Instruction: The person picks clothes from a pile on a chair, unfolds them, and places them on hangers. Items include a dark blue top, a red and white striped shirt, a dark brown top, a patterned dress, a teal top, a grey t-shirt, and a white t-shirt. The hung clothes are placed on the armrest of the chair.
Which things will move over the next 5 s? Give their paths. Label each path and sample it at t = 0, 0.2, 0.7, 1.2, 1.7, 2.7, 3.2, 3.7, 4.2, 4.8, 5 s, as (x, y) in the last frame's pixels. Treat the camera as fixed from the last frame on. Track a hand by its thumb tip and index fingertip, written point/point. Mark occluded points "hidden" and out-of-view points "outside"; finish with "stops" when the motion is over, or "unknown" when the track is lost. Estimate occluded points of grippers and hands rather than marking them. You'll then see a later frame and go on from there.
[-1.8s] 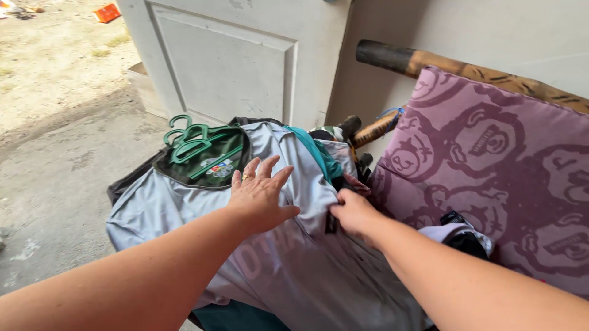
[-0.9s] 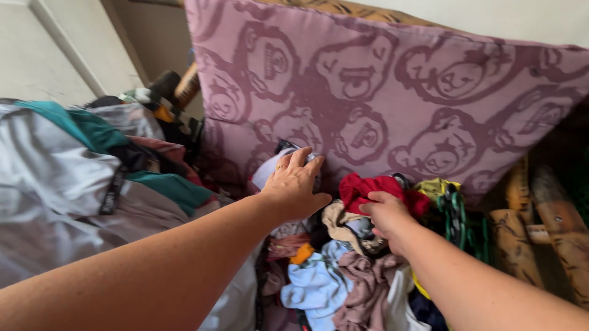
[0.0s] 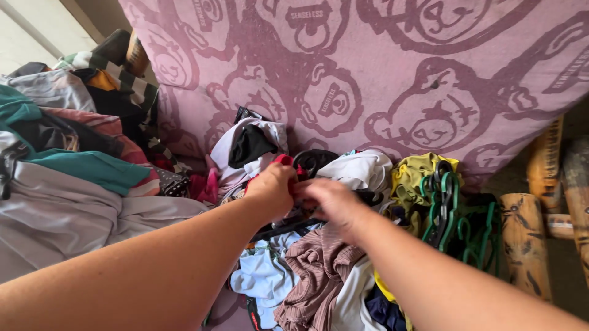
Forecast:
white jersey t-shirt: (359, 170) (354, 166) (354, 170) (295, 122) (87, 295) hidden hidden hidden hidden hidden hidden
black plastic hanger: (299, 216) (300, 190) (289, 207) (227, 230) stops
red garment: (283, 170) (286, 166) (269, 169) (255, 173) stops
left hand: (289, 208)/(294, 185) (278, 181)/(284, 165) (283, 125)/(304, 151) (285, 65)/(306, 75) (172, 144)/(217, 194) outside/(78, 289) unknown
right hand: (305, 193)/(294, 191) (338, 180)/(341, 172) (282, 149)/(285, 137) (366, 155)/(307, 180) (150, 187)/(129, 165) unknown

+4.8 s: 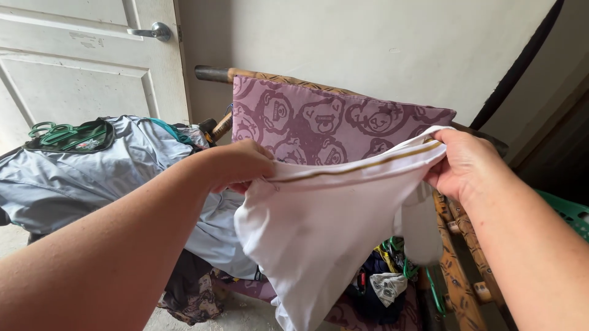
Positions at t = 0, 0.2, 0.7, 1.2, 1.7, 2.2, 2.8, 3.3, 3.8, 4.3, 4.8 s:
white jersey t-shirt: (327, 230) (326, 243) (267, 232) (266, 221) (335, 217) (328, 227) (314, 224) (308, 222) (293, 212) (250, 194) (222, 214)
black plastic hanger: (266, 224) (266, 224) (266, 224) (266, 224) (266, 224) (266, 224) (300, 172) (326, 147) (306, 129) (259, 98) (177, 139)
left hand: (273, 174)/(278, 168) (309, 194)/(301, 173) (299, 133)/(306, 118) (256, 125)/(254, 136) (289, 161)/(291, 168) (292, 191)/(300, 197) (268, 176)/(274, 183) (278, 157)/(277, 168) (284, 127)/(278, 129) (236, 95)/(233, 100) (150, 143)/(144, 144)
right hand: (436, 132)/(425, 132) (382, 127)/(376, 129) (297, 151)/(302, 117) (355, 185)/(346, 185) (372, 155)/(372, 152) (323, 197)/(321, 198) (317, 174)/(313, 171) (343, 140)/(337, 144) (320, 126)/(322, 118) (274, 187)/(285, 193) (278, 155)/(272, 159)

